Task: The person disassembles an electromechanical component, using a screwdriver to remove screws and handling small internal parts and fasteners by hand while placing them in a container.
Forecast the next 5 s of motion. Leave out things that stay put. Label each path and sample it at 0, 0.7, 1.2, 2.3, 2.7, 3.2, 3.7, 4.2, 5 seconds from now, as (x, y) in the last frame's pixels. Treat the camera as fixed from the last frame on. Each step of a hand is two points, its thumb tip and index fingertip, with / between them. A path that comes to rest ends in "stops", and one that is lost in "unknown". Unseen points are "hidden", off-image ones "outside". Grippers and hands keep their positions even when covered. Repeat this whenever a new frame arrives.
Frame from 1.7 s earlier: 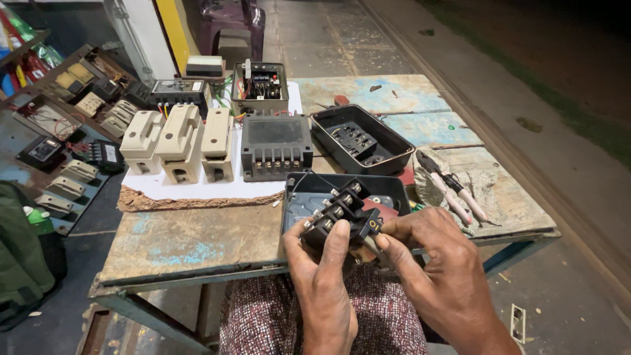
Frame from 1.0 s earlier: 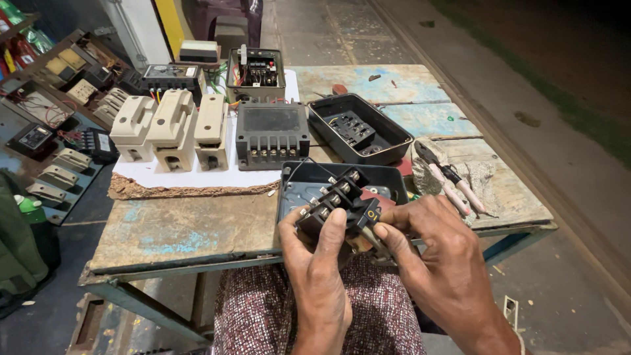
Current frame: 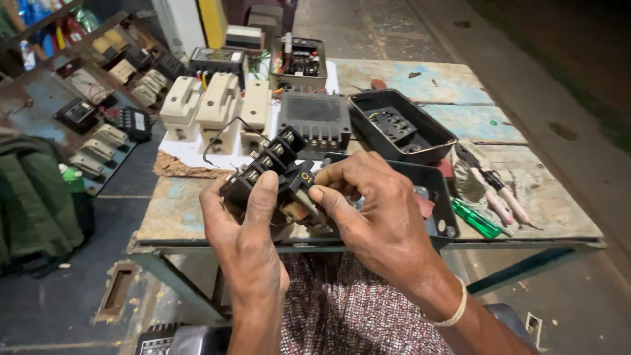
contactor base with copper coil: (268, 185) (267, 206) (276, 203) (268, 202) (262, 197) stops
black plastic contact carrier: (301, 184) (288, 206) (296, 198) (283, 194) (274, 193) (270, 192) (270, 193) (268, 190) (268, 188)
left hand: (264, 181)/(242, 176) (256, 186)/(253, 189) (268, 177)/(257, 179) (257, 190)/(255, 184) (258, 203)/(220, 184) (280, 231)/(255, 180) (279, 234)/(257, 178) (271, 233)/(255, 174) (269, 223)/(254, 179)
right hand: (317, 192)/(320, 182) (294, 217)/(303, 214) (301, 205)/(313, 203) (290, 193)/(303, 195) (281, 194)/(295, 195) (273, 197)/(289, 196) stops

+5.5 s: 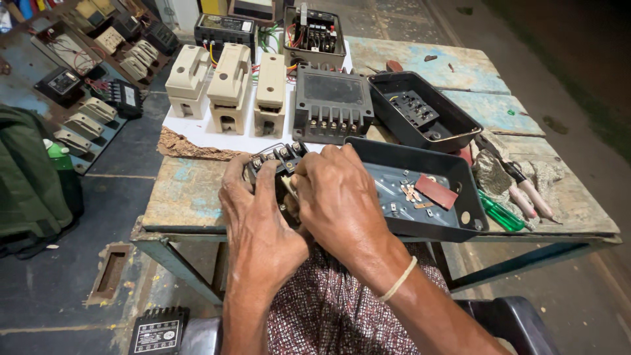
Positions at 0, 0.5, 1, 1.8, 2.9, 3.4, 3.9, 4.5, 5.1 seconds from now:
black plastic contact carrier: (289, 173) (288, 171) (290, 174) (289, 174) (301, 152) (416, 170) (452, 245) (487, 268) (461, 288)
left hand: (300, 211)/(272, 161) (305, 212)/(271, 163) (288, 214)/(272, 164) (301, 207)/(271, 159) (269, 217)/(237, 144) (348, 192)/(341, 186) (485, 287)/(465, 251) (505, 320)/(510, 291) (457, 289)/(466, 293)
right hand: (299, 179)/(305, 179) (293, 180)/(309, 182) (300, 180)/(305, 176) (299, 179)/(306, 173) (298, 157)/(310, 127) (436, 172)/(433, 144) (453, 280)/(489, 243) (499, 309)/(511, 252) (476, 314)/(479, 279)

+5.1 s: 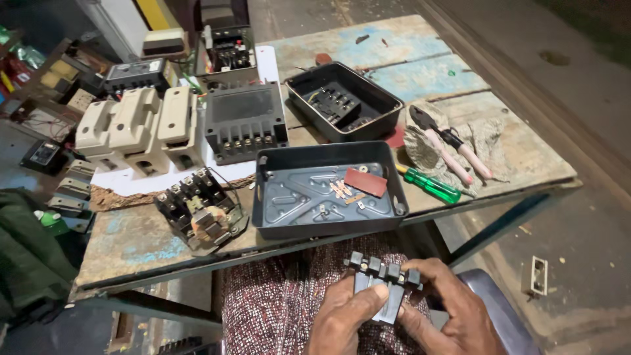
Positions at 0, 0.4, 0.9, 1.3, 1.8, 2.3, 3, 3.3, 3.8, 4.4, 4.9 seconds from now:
black plastic contact carrier: (385, 285) (349, 269) (330, 276) (331, 279) (330, 280) (325, 279) (329, 280) (328, 280) (323, 279) (323, 281) (340, 293)
left hand: (375, 289)/(393, 289) (353, 279)/(363, 284) (330, 279)/(339, 269) (326, 282)/(337, 276) (324, 279)/(336, 275) (317, 278)/(333, 272) (321, 282)/(336, 276) (320, 283)/(334, 279) (311, 284)/(330, 267) (313, 286)/(325, 275) (330, 300)/(335, 292)
right hand: (403, 309)/(405, 271) (413, 229)/(404, 215) (340, 186)/(341, 180) (342, 183)/(338, 174) (336, 183)/(339, 176) (343, 175)/(348, 169) (333, 176)/(331, 173) (331, 178)/(329, 175) (327, 183)/(329, 179) (349, 184)/(355, 194) (378, 261)/(382, 264)

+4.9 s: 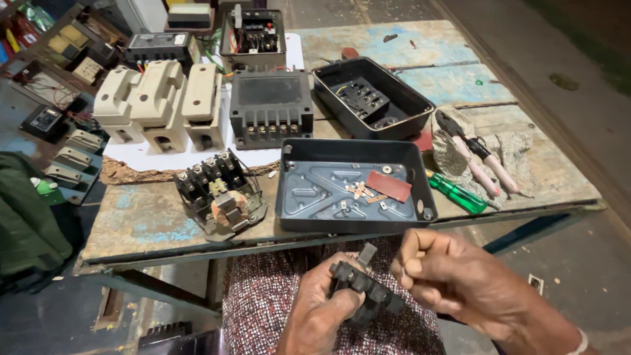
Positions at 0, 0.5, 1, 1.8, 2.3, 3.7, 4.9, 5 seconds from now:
black plastic contact carrier: (366, 291) (379, 313) (379, 344) outside outside (357, 190) (341, 265) (351, 273)
left hand: (355, 297)/(359, 289) (368, 319)/(371, 315) (366, 322)/(371, 332) (409, 339)/(404, 328) (407, 334)/(403, 329) (354, 153)/(360, 165) (318, 253)/(329, 266) (327, 259)/(337, 269)
right hand: (411, 263)/(413, 266) (415, 298)/(406, 292) (449, 285)/(440, 286) (445, 300)/(433, 297) (441, 299)/(428, 297) (371, 131)/(358, 132) (386, 174)/(376, 178) (398, 207)/(383, 206)

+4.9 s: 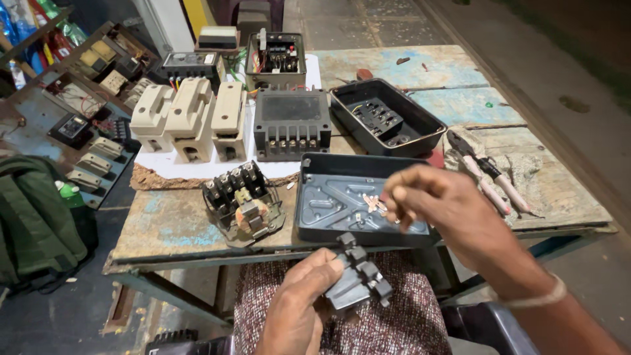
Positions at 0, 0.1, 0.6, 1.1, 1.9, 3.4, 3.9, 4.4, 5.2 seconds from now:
black plastic contact carrier: (356, 275) (365, 283) (373, 313) (374, 321) (386, 321) (386, 316) (383, 313) (381, 311) (394, 319)
left hand: (334, 263)/(345, 276) (343, 269)/(352, 279) (368, 309)/(372, 300) (366, 314)/(372, 300) (383, 312)/(385, 304) (407, 333)/(386, 309) (401, 328)/(381, 310) (398, 326)/(378, 309) (396, 340)/(375, 306)
right hand: (401, 191)/(391, 195) (412, 222)/(397, 221) (420, 325)/(408, 315) (430, 344)/(420, 296) (433, 348)/(417, 291) (433, 336)/(419, 336) (434, 337)/(422, 332) (414, 350)/(420, 326) (415, 349)/(429, 337)

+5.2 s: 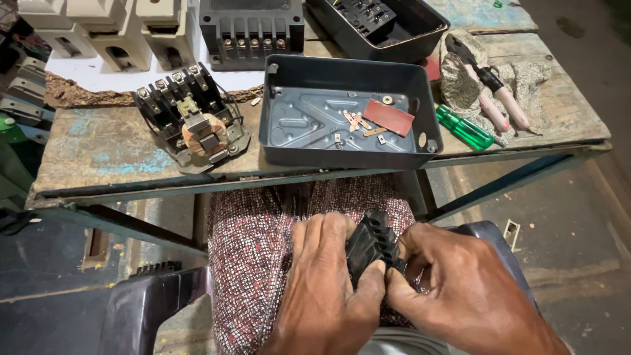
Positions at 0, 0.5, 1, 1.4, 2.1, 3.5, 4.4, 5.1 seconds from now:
black plastic contact carrier: (373, 248) (370, 256) (368, 269) (380, 270) (364, 262) (355, 263) (354, 269) (353, 268)
left hand: (374, 271)/(352, 237) (375, 278)/(350, 212) (378, 287)/(359, 239) (376, 277)/(382, 251) (364, 267)/(371, 251) (357, 265)/(354, 258) (354, 263)/(356, 253) (360, 260)/(360, 254)
right hand: (394, 278)/(409, 265) (393, 288)/(406, 266) (392, 292)/(412, 280) (393, 287)/(407, 268) (384, 263)/(377, 264) (370, 264)/(364, 248) (365, 262)/(361, 249) (367, 261)/(362, 244)

